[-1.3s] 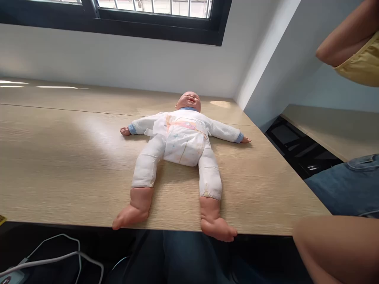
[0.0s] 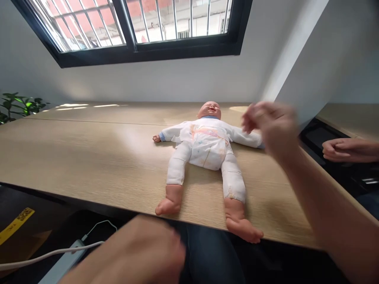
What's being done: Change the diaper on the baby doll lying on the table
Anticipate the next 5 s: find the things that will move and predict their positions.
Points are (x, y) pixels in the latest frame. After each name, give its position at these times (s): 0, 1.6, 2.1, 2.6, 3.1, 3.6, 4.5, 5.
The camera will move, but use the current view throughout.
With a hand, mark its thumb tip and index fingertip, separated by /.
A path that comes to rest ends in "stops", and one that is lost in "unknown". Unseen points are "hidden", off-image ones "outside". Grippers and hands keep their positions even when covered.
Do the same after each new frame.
white diaper with orange and pink print: (208, 148) (206, 149) (205, 149) (208, 150) (209, 150) (208, 151) (207, 152) (205, 157)
left hand: (175, 231)/(182, 217) (175, 138)/(177, 139) (174, 138)/(176, 139) (176, 138)/(177, 138) (175, 140)/(173, 144) (173, 138)/(171, 141) unknown

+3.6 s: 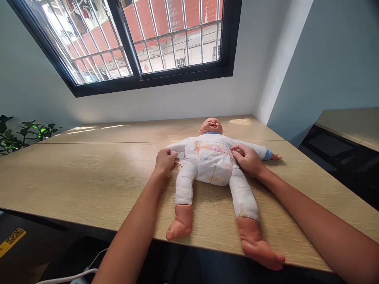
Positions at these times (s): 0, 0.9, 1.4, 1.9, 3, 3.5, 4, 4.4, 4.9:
white diaper with orange and pink print: (213, 164) (212, 166) (210, 171) (212, 172) (217, 166) (218, 168) stops
right hand: (233, 152)/(230, 151) (211, 148)/(205, 149) unknown

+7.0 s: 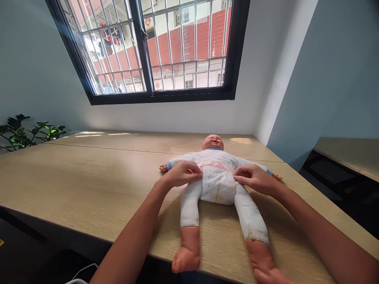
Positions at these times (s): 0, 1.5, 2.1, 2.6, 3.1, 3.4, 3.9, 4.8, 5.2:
left hand: (201, 175)/(201, 178) (202, 171)/(211, 170) (200, 171)/(205, 173) (202, 171)/(207, 172) (199, 172)/(199, 170) (195, 170)/(197, 172) (198, 173)/(207, 173) (195, 165)/(200, 164) (213, 174)/(219, 175)
right hand: (234, 179)/(236, 182) (234, 181)/(230, 174) (233, 182)/(230, 173) (231, 180)/(232, 179) (235, 178)/(234, 177) (235, 178)/(233, 177) (233, 177)/(234, 177) (229, 171)/(232, 175) (224, 174)/(216, 173)

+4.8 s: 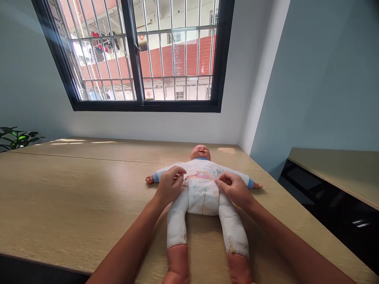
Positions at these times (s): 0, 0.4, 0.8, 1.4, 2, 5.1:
left hand: (183, 175)/(187, 175) (200, 185)/(206, 185) (193, 176)/(193, 178) (186, 173)/(186, 176) (189, 174)/(190, 177) outside
right hand: (215, 181)/(218, 185) (211, 184)/(203, 184) (217, 179)/(215, 182) (217, 176)/(218, 182) (215, 176)/(218, 172) unknown

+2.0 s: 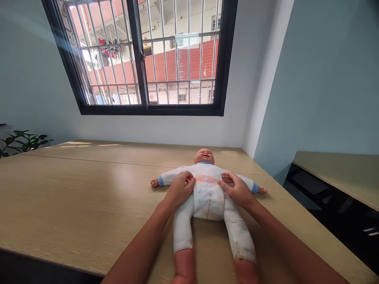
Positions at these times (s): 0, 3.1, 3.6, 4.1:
white diaper with orange and pink print: (208, 199) hidden outside outside
left hand: (194, 178)/(194, 181) outside outside outside

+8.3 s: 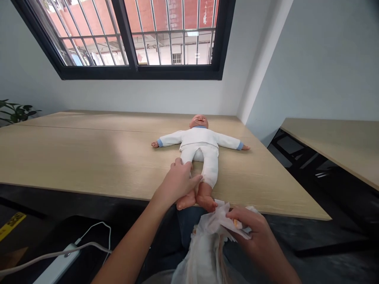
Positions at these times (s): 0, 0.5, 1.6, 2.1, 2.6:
white diaper with orange and pink print: (208, 246) (207, 261) (210, 269) (216, 256) (223, 250)
left hand: (201, 175)/(193, 173) (201, 176)/(193, 172) (227, 216)/(226, 193) (222, 220)/(231, 223) (221, 216)/(230, 212)
right hand: (224, 224)/(225, 227) (224, 226)/(223, 229) (230, 226)/(229, 213) (234, 225)/(233, 212) (243, 222)/(242, 209)

